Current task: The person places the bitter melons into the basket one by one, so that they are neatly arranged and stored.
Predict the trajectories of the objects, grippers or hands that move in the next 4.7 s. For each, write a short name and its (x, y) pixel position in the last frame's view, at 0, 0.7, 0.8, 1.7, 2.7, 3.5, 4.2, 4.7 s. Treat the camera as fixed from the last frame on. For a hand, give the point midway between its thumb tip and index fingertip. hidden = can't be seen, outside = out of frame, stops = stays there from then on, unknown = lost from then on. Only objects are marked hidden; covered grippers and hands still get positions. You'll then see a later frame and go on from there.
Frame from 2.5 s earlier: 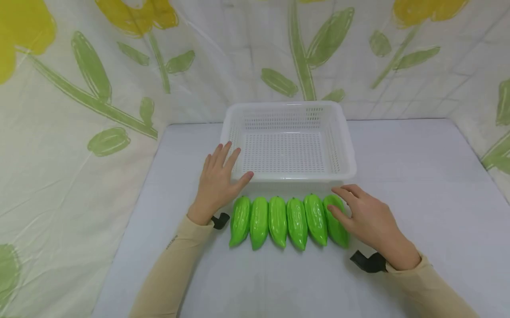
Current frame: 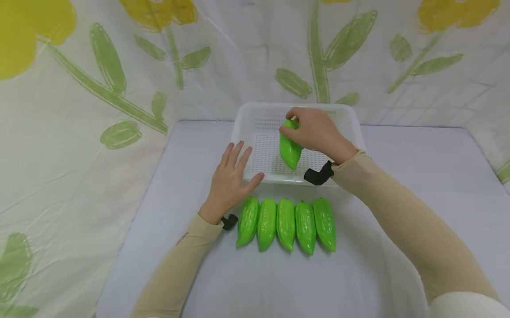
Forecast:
green bitter melon: (290, 144) (265, 145) (262, 146) (256, 155) stops
right hand: (281, 124) (256, 131) (255, 133) (250, 142) (261, 129) (292, 136) (320, 158) (328, 176)

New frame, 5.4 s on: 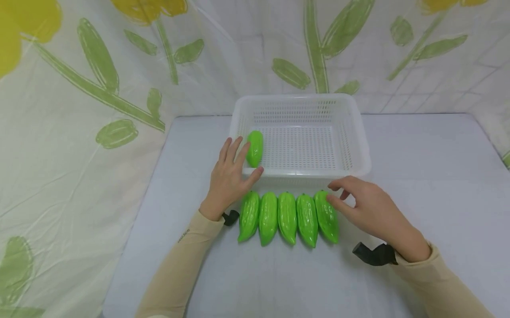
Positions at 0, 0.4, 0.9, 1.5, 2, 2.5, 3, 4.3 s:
green bitter melon: (327, 216) (327, 216) (326, 217) (327, 217) (328, 216) (331, 215) (333, 216) (317, 176)
right hand: (325, 194) (319, 198) (314, 199) (313, 201) (315, 200) (317, 197) (319, 198) (305, 159)

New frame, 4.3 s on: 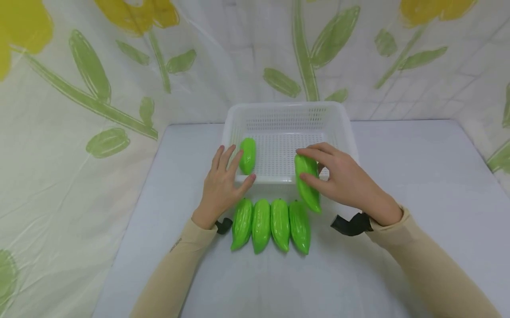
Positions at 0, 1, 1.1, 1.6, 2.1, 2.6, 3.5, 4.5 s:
green bitter melon: (308, 182) (277, 141) (272, 140) (262, 145) (261, 150) (261, 155) stops
right hand: (296, 165) (267, 124) (262, 124) (250, 133) (251, 140) (250, 144) (252, 139) (253, 136)

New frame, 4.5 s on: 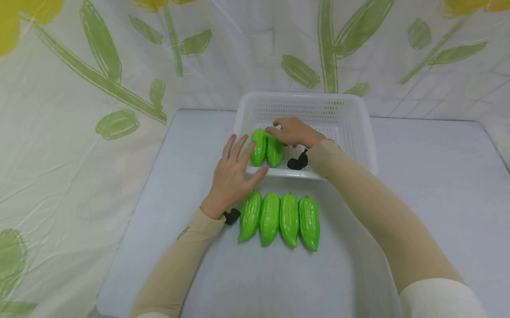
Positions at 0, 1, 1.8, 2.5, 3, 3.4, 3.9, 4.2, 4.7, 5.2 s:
right hand: (266, 128) (268, 127) (283, 120) (297, 140) (311, 159) (314, 176) (309, 194) (309, 196) (304, 203) (298, 214)

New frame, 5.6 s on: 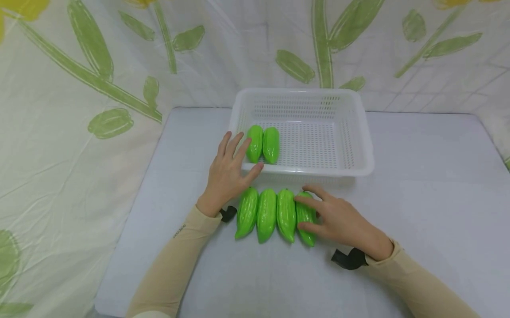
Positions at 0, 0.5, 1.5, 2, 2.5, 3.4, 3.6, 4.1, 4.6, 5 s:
green bitter melon: (306, 219) (307, 219) (309, 218) (309, 217) (309, 213) (313, 202) (315, 195) (315, 168) (308, 145) (300, 135)
right hand: (293, 212) (295, 212) (297, 211) (298, 210) (298, 206) (306, 193) (308, 186) (307, 158) (300, 135) (290, 124)

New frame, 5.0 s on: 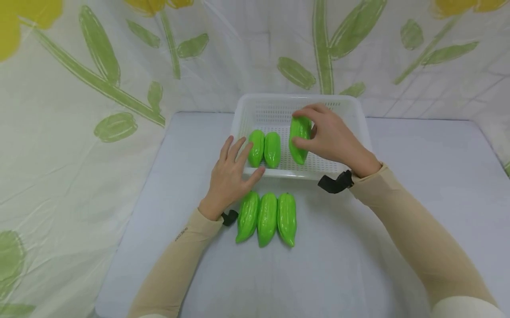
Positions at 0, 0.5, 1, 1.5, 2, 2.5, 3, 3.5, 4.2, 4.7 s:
green bitter melon: (300, 139) (292, 139) (288, 145) (288, 149) stops
right hand: (291, 129) (282, 131) (277, 139) (276, 143) (276, 143) (278, 136) (284, 124) (291, 141) (290, 174) (286, 199)

